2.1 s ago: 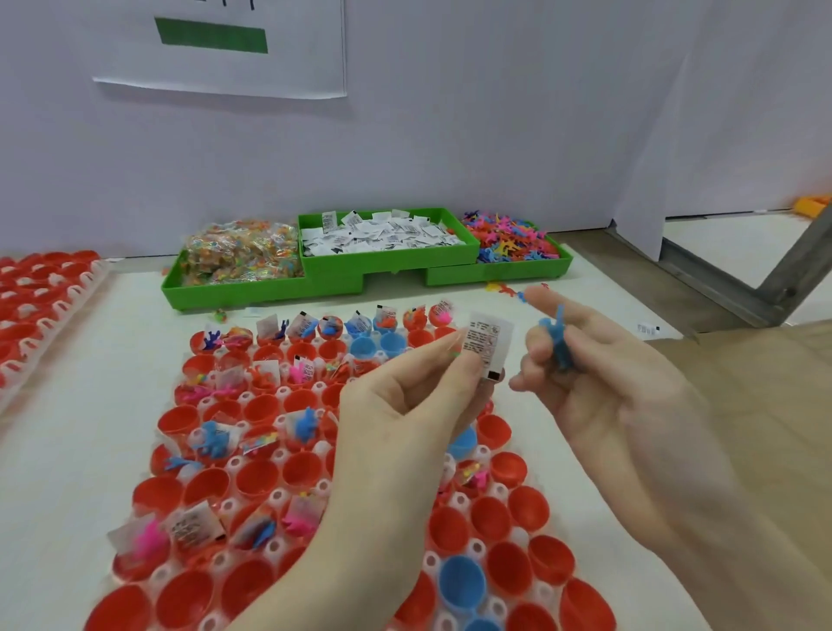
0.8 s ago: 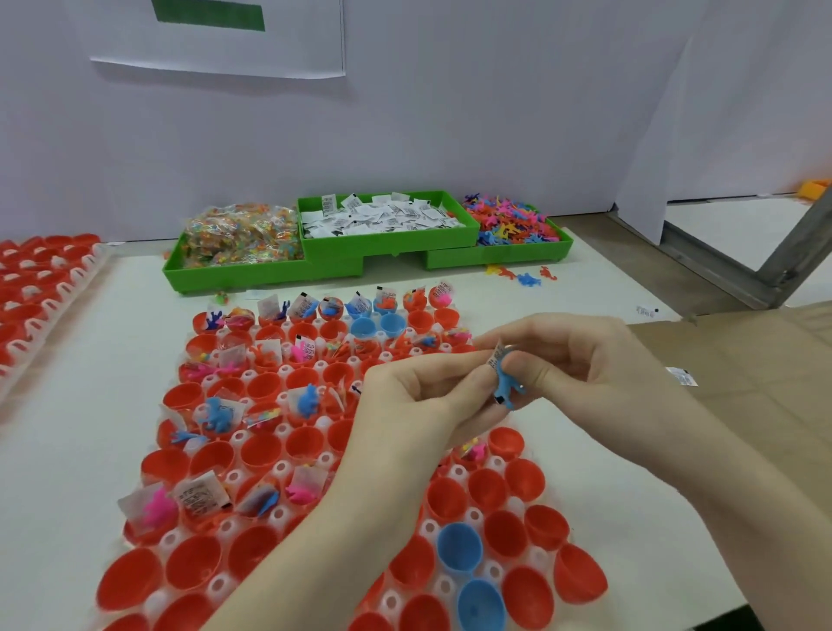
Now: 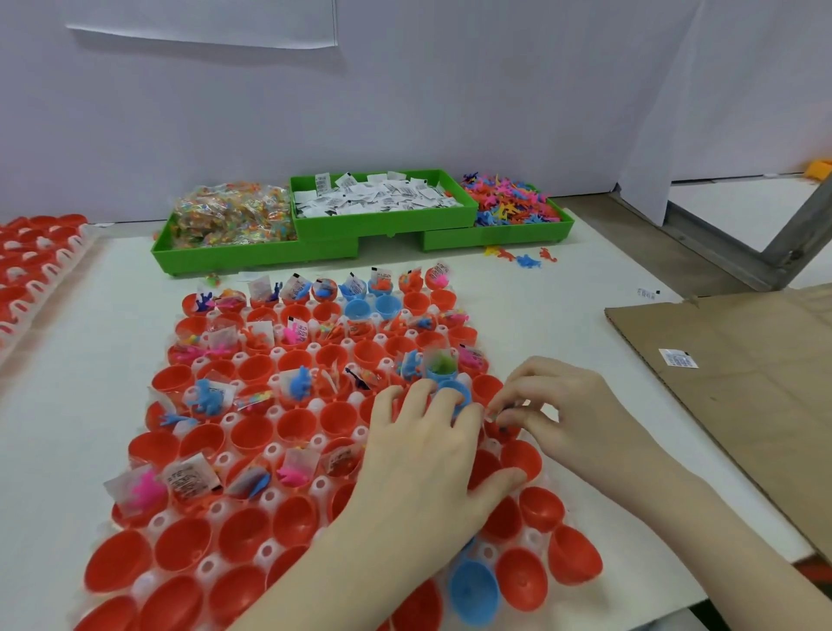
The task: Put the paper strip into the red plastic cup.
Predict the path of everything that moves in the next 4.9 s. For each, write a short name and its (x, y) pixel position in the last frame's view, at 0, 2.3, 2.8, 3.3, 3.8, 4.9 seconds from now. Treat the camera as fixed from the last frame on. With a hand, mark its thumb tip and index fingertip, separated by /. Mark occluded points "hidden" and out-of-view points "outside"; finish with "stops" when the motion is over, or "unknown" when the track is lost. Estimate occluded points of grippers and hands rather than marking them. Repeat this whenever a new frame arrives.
right hand: (494, 417)/(486, 419) (528, 369)/(528, 344) (499, 195)/(497, 206) (479, 225)/(498, 218) (480, 179)/(458, 170) (400, 170)/(424, 183)

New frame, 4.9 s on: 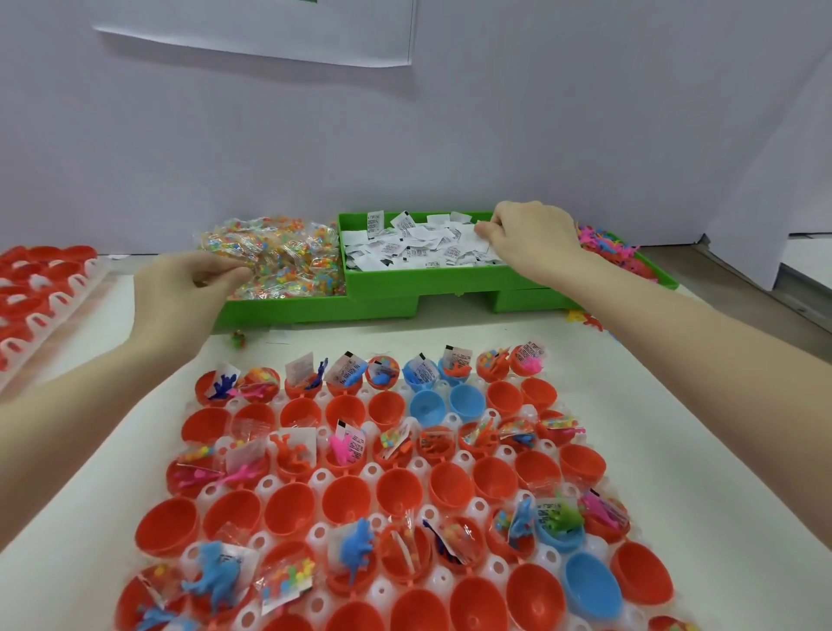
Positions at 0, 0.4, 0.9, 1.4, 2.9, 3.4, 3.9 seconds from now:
light blue toy figure: hidden hidden (563, 331) hidden hidden hidden outside
white paper slip: hidden (488, 226) (441, 325) hidden hidden hidden outside
left hand: (247, 260)/(242, 253) (271, 257)/(278, 264) (376, 325)/(418, 357) unknown
right hand: (478, 213)/(503, 229) (501, 204)/(514, 234) (439, 290)/(439, 335) unknown

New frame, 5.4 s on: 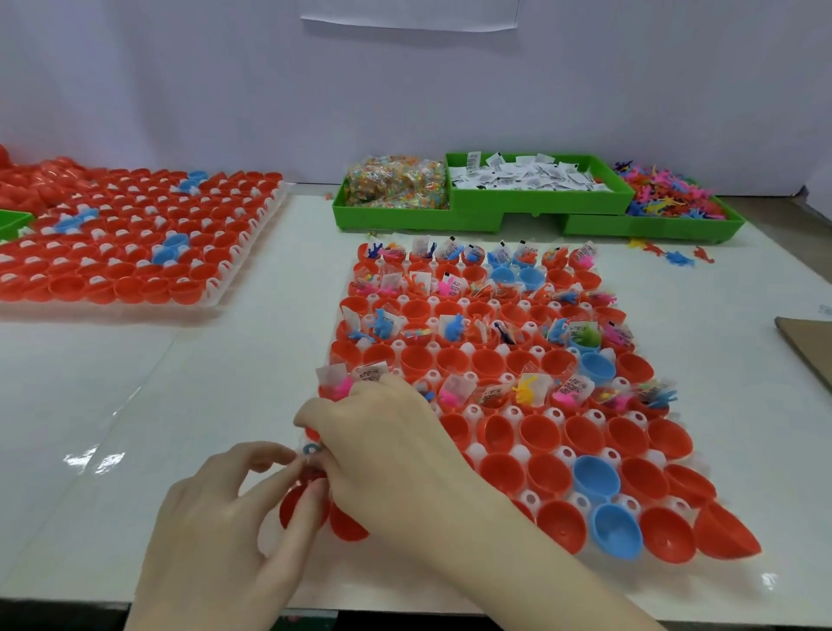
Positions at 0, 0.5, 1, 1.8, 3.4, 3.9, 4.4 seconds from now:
yellow toy figure: hidden hidden hidden hidden hidden (605, 236) (571, 310)
white paper slip: hidden hidden hidden hidden (550, 129) (518, 225) (470, 335)

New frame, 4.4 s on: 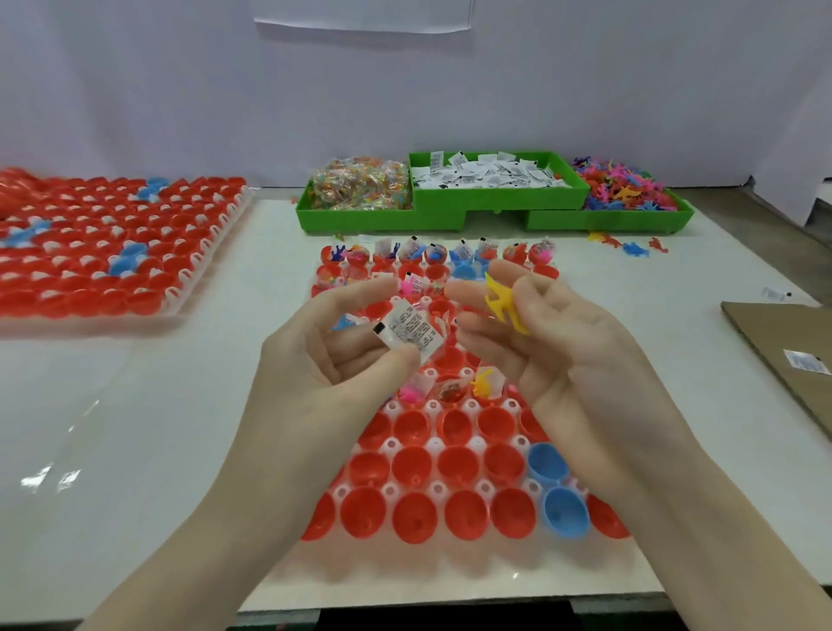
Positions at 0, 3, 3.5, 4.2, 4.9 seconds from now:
left hand: (426, 351)/(422, 282) (309, 208)/(312, 219) (349, 204)/(348, 203) (328, 195)/(326, 186) (335, 157)/(346, 179)
right hand: (515, 277)/(479, 266) (494, 226)/(510, 246) (602, 200)/(607, 195) (598, 201)/(598, 206) (559, 156)/(563, 176)

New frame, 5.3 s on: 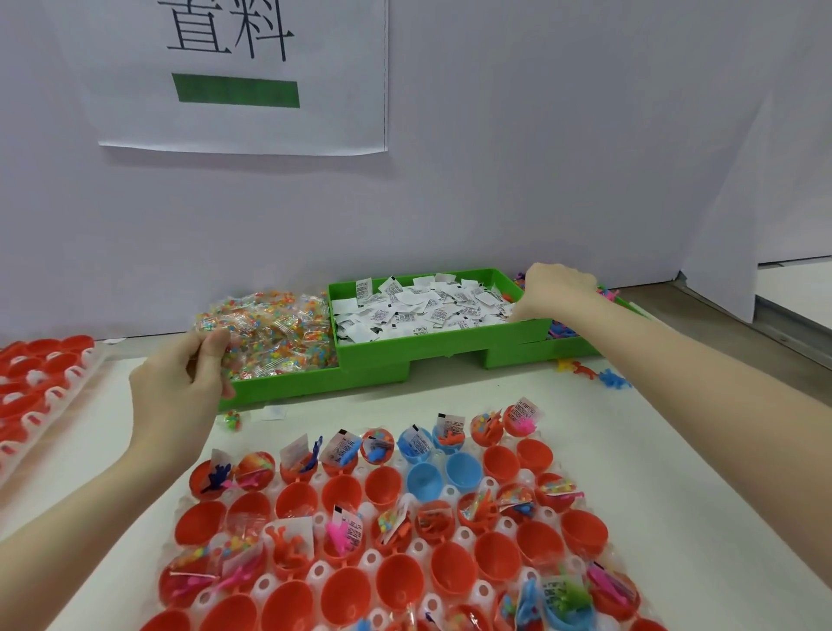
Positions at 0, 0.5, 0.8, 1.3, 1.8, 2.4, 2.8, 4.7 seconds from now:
dark blue toy figure: hidden (513, 264) (488, 367) outside hidden hidden hidden hidden
white paper slip: hidden (473, 274) (395, 395) outside hidden hidden hidden hidden
small candy packet: (226, 384) (241, 380) (368, 440) hidden hidden hidden hidden hidden
left hand: (217, 323)/(238, 351) (232, 333)/(254, 362) (356, 416)/(381, 427) outside/(370, 617) unknown
right hand: (521, 308)/(536, 300) (473, 260)/(474, 268) (386, 369)/(393, 393) outside/(350, 617) unknown

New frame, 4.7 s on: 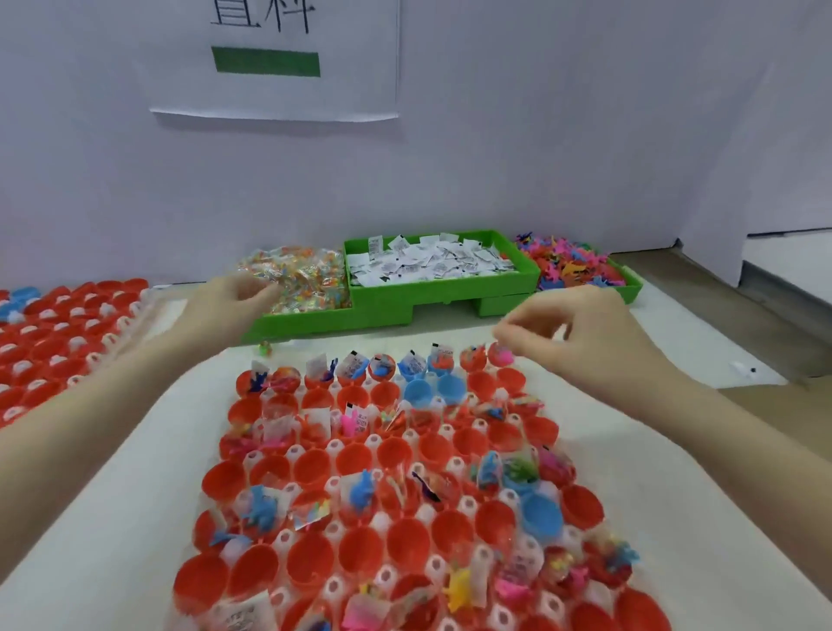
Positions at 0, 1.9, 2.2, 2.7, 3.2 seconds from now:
small candy packet: hidden hidden (202, 451) (377, 410) outside
white paper slip: hidden hidden (487, 221) (372, 355) (327, 542)
right hand: (481, 338)/(484, 352) (470, 261)/(479, 266) (493, 204)/(491, 225) (375, 305)/(392, 372) (389, 536)/(342, 501)

